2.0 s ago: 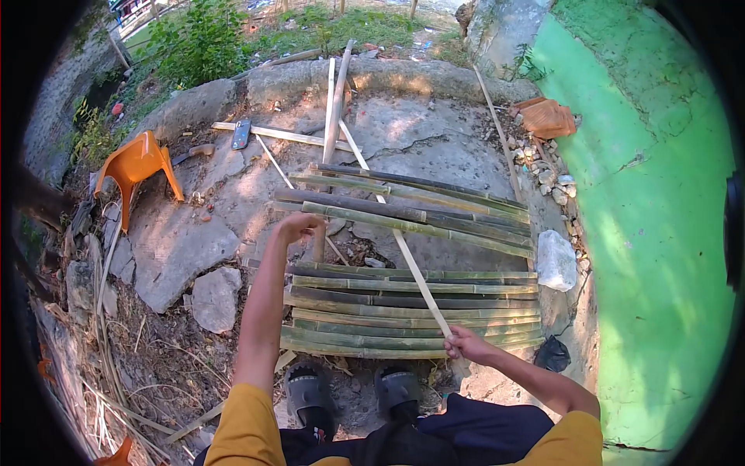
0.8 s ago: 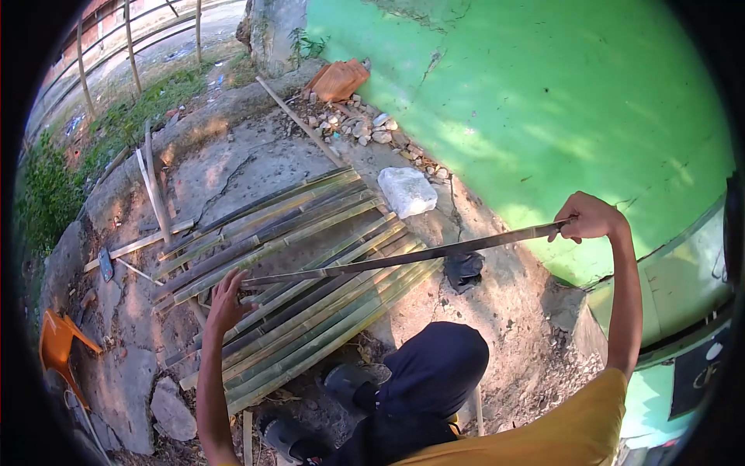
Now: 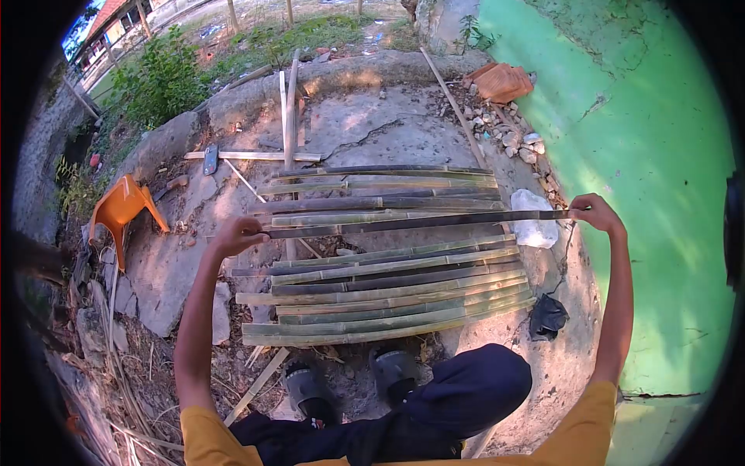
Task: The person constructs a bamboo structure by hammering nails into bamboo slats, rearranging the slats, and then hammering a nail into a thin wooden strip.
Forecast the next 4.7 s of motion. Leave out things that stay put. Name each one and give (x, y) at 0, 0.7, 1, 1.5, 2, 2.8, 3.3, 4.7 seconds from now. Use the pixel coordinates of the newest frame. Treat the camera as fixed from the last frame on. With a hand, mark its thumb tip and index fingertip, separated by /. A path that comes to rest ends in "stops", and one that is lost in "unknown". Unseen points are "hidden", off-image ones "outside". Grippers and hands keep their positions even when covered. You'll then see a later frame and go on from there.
long bamboo slat, dark on one side and pale on the other: (419, 223) (393, 230) (394, 242) (399, 238) (386, 241) (381, 247) (370, 250) (395, 247)
left hand: (267, 235)/(260, 234) (269, 242)/(265, 237) (273, 250)/(268, 249) (262, 258)/(264, 247) (262, 256)/(267, 247) (267, 257)/(268, 249) (270, 256)/(269, 251) (293, 254)/(290, 249)
right hand: (569, 213)/(573, 210) (508, 226)/(506, 216) (508, 230)/(503, 222) (523, 232)/(518, 218) (503, 227)/(499, 223) (504, 229)/(500, 224) (502, 236)/(499, 225) (482, 239)/(496, 226)

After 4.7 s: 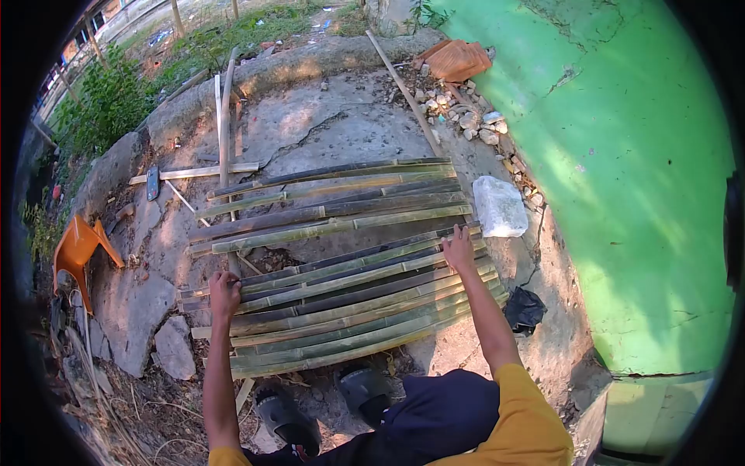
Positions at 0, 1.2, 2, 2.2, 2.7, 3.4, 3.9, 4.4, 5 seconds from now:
long bamboo slat, dark on one side and pale on the other: (343, 260) (322, 258) (308, 290) (313, 316) (276, 351) (304, 362) (360, 389) (351, 385) (348, 387)
hammer with teal-trimmed handle: hidden hidden hidden hidden hidden (418, 397) (418, 397) (437, 403) (454, 366)
left hand: (238, 281)/(234, 277) (225, 278)/(222, 276) (156, 321)/(150, 311) (151, 360)/(143, 343) (204, 376)/(200, 338) (284, 366)/(272, 364) (372, 392)/(362, 387) (361, 384)/(352, 383) (359, 382)/(346, 392)
right hand: (443, 237)/(458, 221) (442, 226)/(449, 217) (459, 250)/(450, 243) (446, 278)/(439, 270) (396, 317)/(380, 312) (470, 367)/(478, 347) (425, 414)/(434, 406) (430, 415)/(433, 412) (450, 378)/(456, 370)

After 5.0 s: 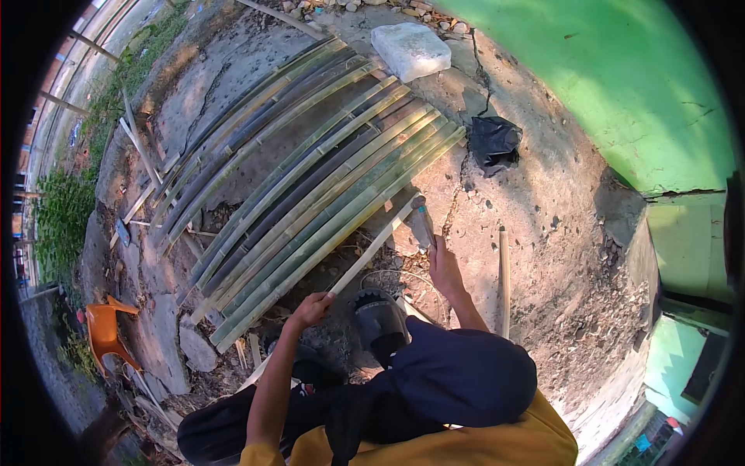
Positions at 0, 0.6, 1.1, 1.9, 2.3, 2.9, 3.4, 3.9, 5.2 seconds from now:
long bamboo slat, dark on one side and pale on the other: (326, 299) (334, 292) (339, 289) (339, 289) (339, 288) (339, 291) (338, 291) (319, 304) (330, 324)
hammer with teal-trimmed handle: (428, 231) (438, 219) (455, 210) (449, 206) (454, 207) (463, 195) (454, 209) (447, 232) (408, 248)
left hand: (333, 290)/(328, 306) (359, 270)/(351, 270) (358, 268)/(351, 272) (358, 269)/(349, 272) (359, 272)/(350, 275) (358, 272)/(350, 275) (356, 274)/(350, 275) (329, 291)/(324, 289) (337, 306)/(338, 310)
right hand: (431, 247)/(435, 235) (437, 240)/(440, 233) (448, 234)/(453, 228) (445, 231)/(448, 229) (453, 231)/(456, 231) (454, 223)/(457, 224) (442, 232)/(447, 230) (441, 251)/(439, 255) (411, 265)/(415, 265)

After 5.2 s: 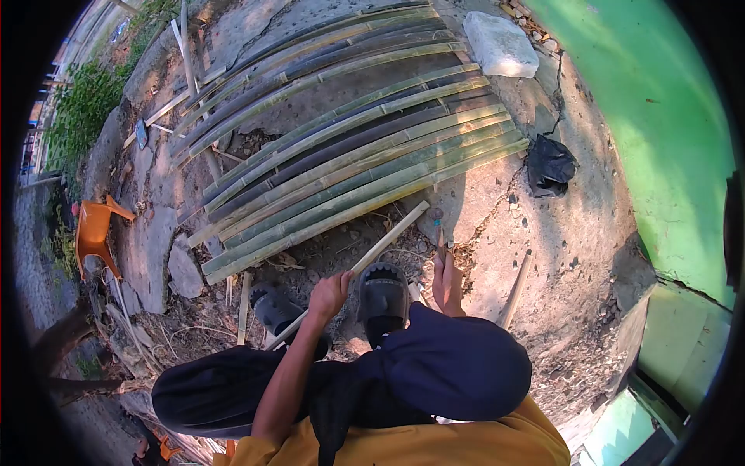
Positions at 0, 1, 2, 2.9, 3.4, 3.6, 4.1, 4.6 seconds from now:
hammer with teal-trimmed handle: (440, 238) (438, 236) (443, 219) (461, 231) (432, 231) (470, 232) (457, 234) (442, 238)
right hand: (437, 255)/(440, 256) (433, 255)/(438, 253) (437, 240)/(439, 243) (443, 244)/(446, 244) (431, 244)/(436, 247) (446, 243)/(448, 241) (445, 249)/(441, 260) (435, 255)/(437, 259)

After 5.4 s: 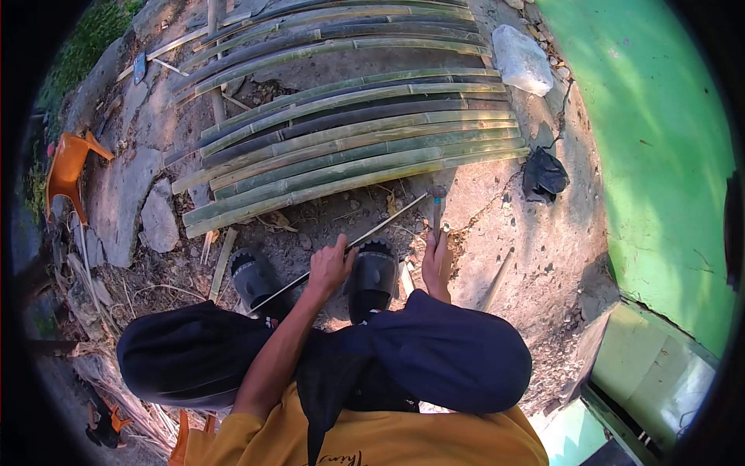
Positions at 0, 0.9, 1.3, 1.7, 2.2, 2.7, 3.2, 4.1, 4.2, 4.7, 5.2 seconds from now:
long bamboo slat, dark on one side and pale on the other: (331, 259) (338, 261) (340, 261) (340, 262) (339, 262) (336, 260) (330, 239) (304, 251) (319, 249) (331, 211) (335, 214)
hammer with teal-trimmed handle: (438, 216) (444, 219) (459, 213) (465, 219) (461, 223) (448, 224) (432, 231) (438, 226) (450, 223) (434, 221) (452, 214)
left hand: (356, 245)/(344, 245) (352, 251)/(350, 247) (351, 255)/(351, 249) (349, 256)/(351, 248) (351, 253)/(351, 248) (357, 248)/(351, 245) (370, 224)/(359, 224) (366, 225)/(345, 230) (383, 223)/(361, 228) (383, 206)/(375, 204) (388, 217)/(382, 207)
right hand: (431, 230)/(431, 234) (442, 240)/(442, 235) (450, 234)/(450, 231) (453, 241)/(452, 240) (447, 241)/(445, 241) (439, 240)/(438, 244) (439, 240)/(439, 239) (443, 242)/(442, 241) (443, 243)/(442, 242) (430, 239)/(432, 239) (438, 232)/(439, 234)

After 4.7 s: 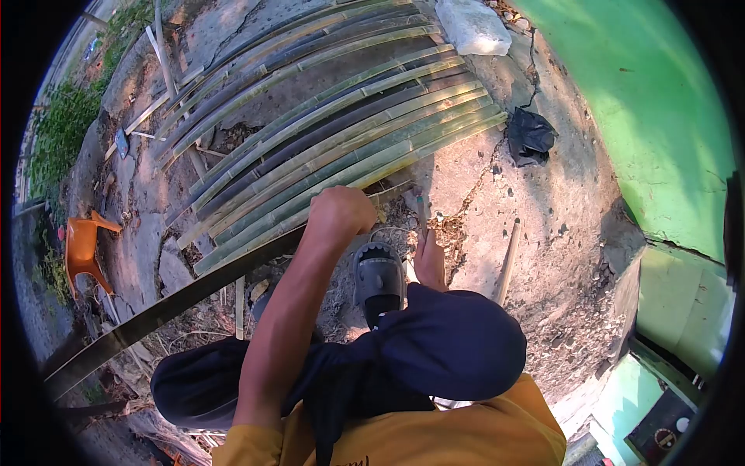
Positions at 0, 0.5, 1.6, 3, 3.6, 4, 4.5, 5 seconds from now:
long bamboo slat, dark on one side and pale on the other: (309, 233) (312, 235) (318, 261) (343, 291) stops
hammer with teal-trimmed handle: (421, 214) (436, 203) (423, 205) (442, 201) (455, 192) (435, 201) (464, 181) (444, 196)
left hand: (354, 215)/(350, 215) (361, 225)/(356, 216) (372, 228)/(366, 225) (354, 248)/(357, 240) (357, 246)/(358, 238) (359, 245)/(361, 238) (354, 245)/(363, 238) (351, 247)/(362, 238)
right hand: (421, 233)/(424, 232) (427, 224)/(430, 225) (419, 223)/(423, 223) (444, 222)/(448, 222) (451, 212)/(454, 214) (436, 215)/(439, 218) (454, 198)/(446, 209) (445, 212)/(446, 222)

